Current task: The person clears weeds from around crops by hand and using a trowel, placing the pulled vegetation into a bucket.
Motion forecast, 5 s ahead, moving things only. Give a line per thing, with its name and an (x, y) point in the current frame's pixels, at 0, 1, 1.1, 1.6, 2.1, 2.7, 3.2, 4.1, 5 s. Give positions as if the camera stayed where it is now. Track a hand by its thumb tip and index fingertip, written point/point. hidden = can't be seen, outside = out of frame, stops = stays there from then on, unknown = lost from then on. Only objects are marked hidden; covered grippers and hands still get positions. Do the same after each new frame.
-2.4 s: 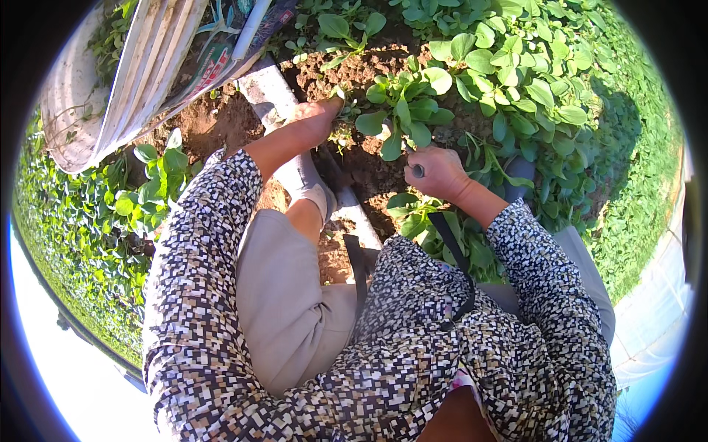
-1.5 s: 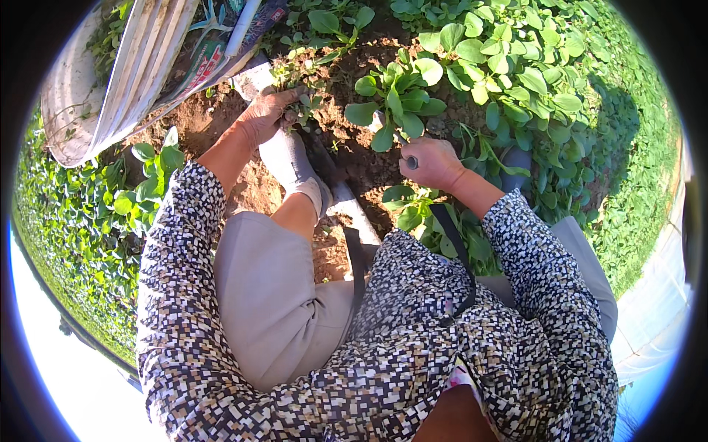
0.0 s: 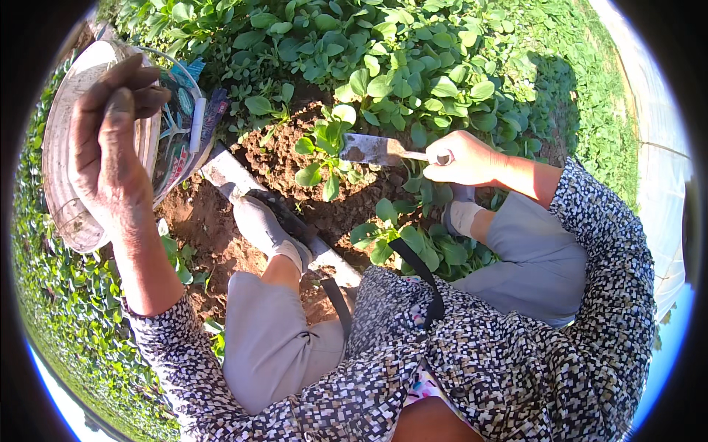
metal hand trowel: (389, 151) (391, 91) (390, 94) (377, 103) (360, 84) (359, 73) (353, 89) (369, 56) (340, 65)
left hand: (123, 94)/(134, 61) (311, 111)/(298, 89) (323, 105)/(285, 85) (307, 71)/(294, 72) (289, 95)/(285, 89) (308, 80)/(273, 64) (294, 71)/(282, 71) (302, 72)/(256, 68) (267, 61)/(261, 51)
right hand: (429, 175)/(439, 171) (417, 117)/(426, 120) (413, 120)/(423, 123) (395, 130)/(399, 128) (386, 124)/(389, 122) (385, 97)/(398, 98) (370, 109)/(378, 110) (394, 75)/(399, 71) (361, 89)/(368, 89)

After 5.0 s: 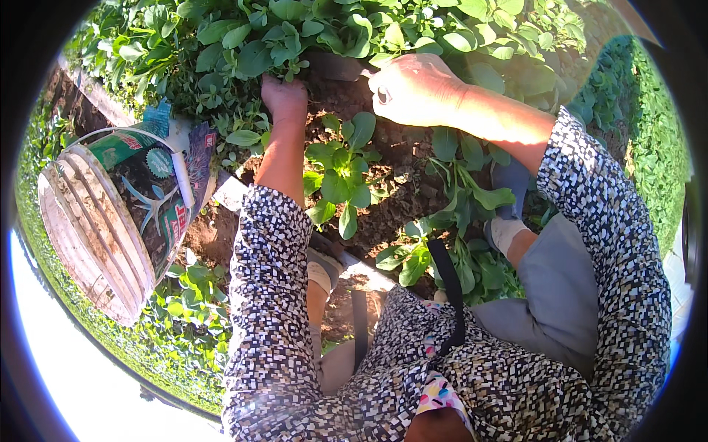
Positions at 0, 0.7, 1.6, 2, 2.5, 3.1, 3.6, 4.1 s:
metal hand trowel: (356, 71) (368, 82) (383, 78) (379, 78) (377, 82) (378, 89) (333, 96) (330, 106)
leafy bunch of weeds: hidden hidden (339, 39) (330, 45) (300, 53) (346, 103) (240, 206) (276, 159)
left hand: (285, 67)/(278, 56) (319, 85)/(314, 73) (338, 58)/(330, 53) (335, 57)/(328, 51) (314, 61)/(310, 51) (373, 110)/(371, 101) (246, 189)/(260, 170) (288, 146)/(302, 134)
right hand: (384, 95)/(392, 94) (414, 102)/(427, 101) (411, 106)/(430, 104) (412, 109)/(432, 104) (410, 112)/(428, 111) (406, 107)/(423, 113) (369, 116)/(384, 113) (358, 117)/(372, 116)

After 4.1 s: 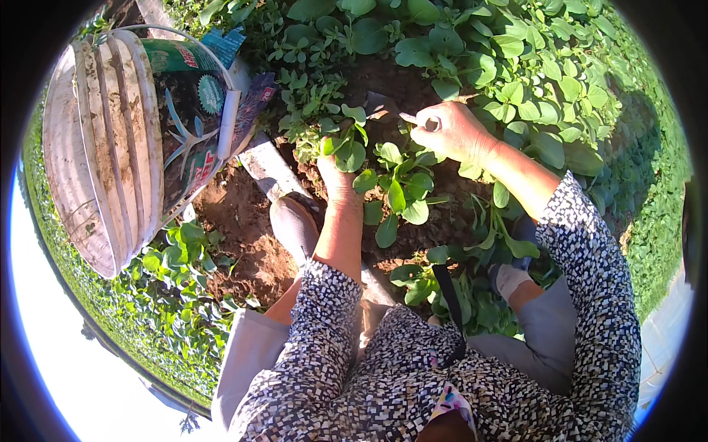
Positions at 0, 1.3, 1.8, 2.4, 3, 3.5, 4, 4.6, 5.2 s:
metal hand trowel: (394, 112) (391, 119) (405, 114) (415, 107) (381, 116) (362, 106) (385, 112) (356, 115) (356, 134)
leafy bunch of weeds: (314, 141) (311, 69) (294, 80) (325, 51) (278, 58) (273, 63) (273, 87) (256, 141) (287, 85)
left hand: (332, 133)/(347, 126) (328, 89)/(312, 88) (316, 83)/(309, 77) (350, 59)/(314, 54) (300, 49)/(298, 49) (307, 57)/(298, 53) (302, 90)/(287, 84) (284, 125)/(279, 125) (310, 90)/(289, 79)
right hand: (417, 132)/(428, 135) (398, 133)/(410, 135) (429, 148)/(436, 149) (440, 141)/(451, 146) (380, 117)/(385, 116) (355, 108)/(367, 109) (380, 119)/(390, 125) (355, 126)/(369, 126) (364, 147)/(366, 146)

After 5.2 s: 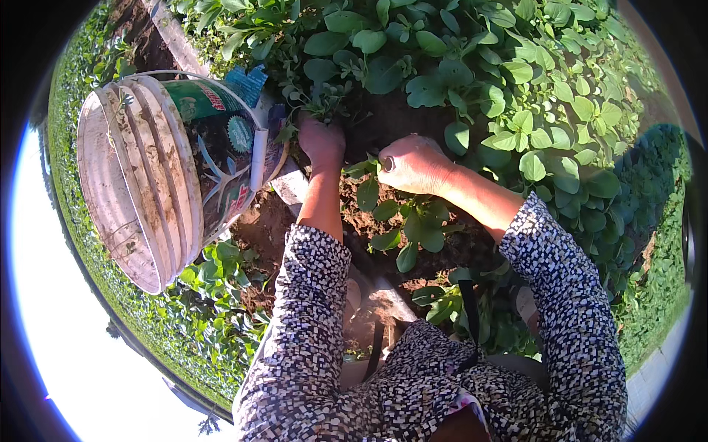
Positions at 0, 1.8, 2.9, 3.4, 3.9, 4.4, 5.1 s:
metal hand trowel: (382, 160) (360, 154) (531, 203) (512, 217) (558, 176) (594, 319) (594, 282)
leafy bunch of weeds: (314, 110) (297, 142) (143, 110) hidden hidden hidden hidden
left hand: (336, 115)/(315, 105) (312, 150)/(294, 142) (171, 117)/(142, 105) (197, 157)/(181, 134) (199, 135)/(182, 112) (216, 99)/(180, 63) (587, 243)/(591, 227)
right hand: (389, 173)/(391, 172) (384, 185)/(390, 182) (549, 246)/(554, 245) (542, 258)/(545, 256) (575, 215)/(573, 209) (582, 326)/(575, 334) (576, 305)/(569, 305)

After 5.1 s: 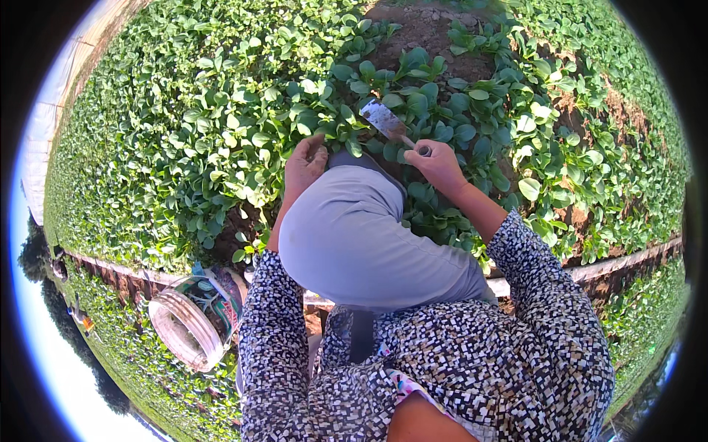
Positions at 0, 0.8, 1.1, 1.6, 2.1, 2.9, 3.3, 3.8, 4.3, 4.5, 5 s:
metal hand trowel: (393, 128) (397, 128) (398, 128) (395, 127) (398, 127) (375, 140) (381, 146) (379, 154) (380, 134) (368, 133) (375, 132)
bunch of thin-stemmed weeds: hidden hidden hidden (339, 98) (297, 82) (342, 137) (344, 120) (330, 128) (315, 139) (274, 165) (315, 171)
left hand: (325, 149)/(322, 137) (371, 104)/(344, 94) (371, 100)/(361, 88) (343, 111)/(344, 112) (289, 73)/(297, 73) (349, 142)/(343, 142) (353, 127)/(340, 119) (350, 124)/(337, 131) (308, 130)/(314, 130) (271, 153)/(278, 149) (327, 160)/(328, 161)
right hand: (410, 157)/(417, 162) (399, 139)/(410, 145) (399, 139)/(410, 142) (391, 140)/(398, 141) (399, 137)/(407, 144) (392, 160)/(403, 165) (384, 157)/(392, 162) (377, 162)/(386, 164) (397, 147)/(407, 154) (382, 148)/(393, 153) (386, 148)/(395, 150)

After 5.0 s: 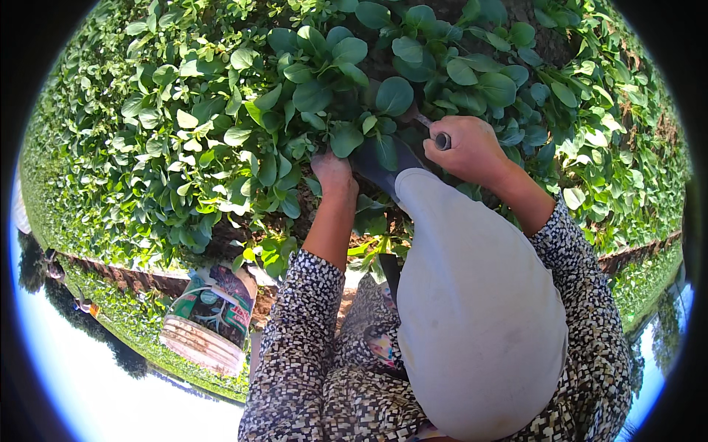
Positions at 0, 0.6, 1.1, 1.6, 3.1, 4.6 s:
metal hand trowel: (416, 115) (399, 103) (397, 117) (384, 120) (407, 119) (349, 133)
bunch of thin-stemmed weeds: (316, 150) (371, 145) (296, 165) (316, 128) (296, 151) (287, 179)
left hand: (332, 134)/(334, 134) (375, 164)/(362, 137) (295, 162)/(301, 157) (327, 141)/(323, 144) (304, 143)/(312, 143) (288, 175)/(291, 170)
right hand: (433, 145)/(444, 146) (433, 122)/(446, 116) (417, 131)/(431, 126) (405, 134)/(419, 129) (423, 144)/(439, 143) (387, 166)/(395, 163)

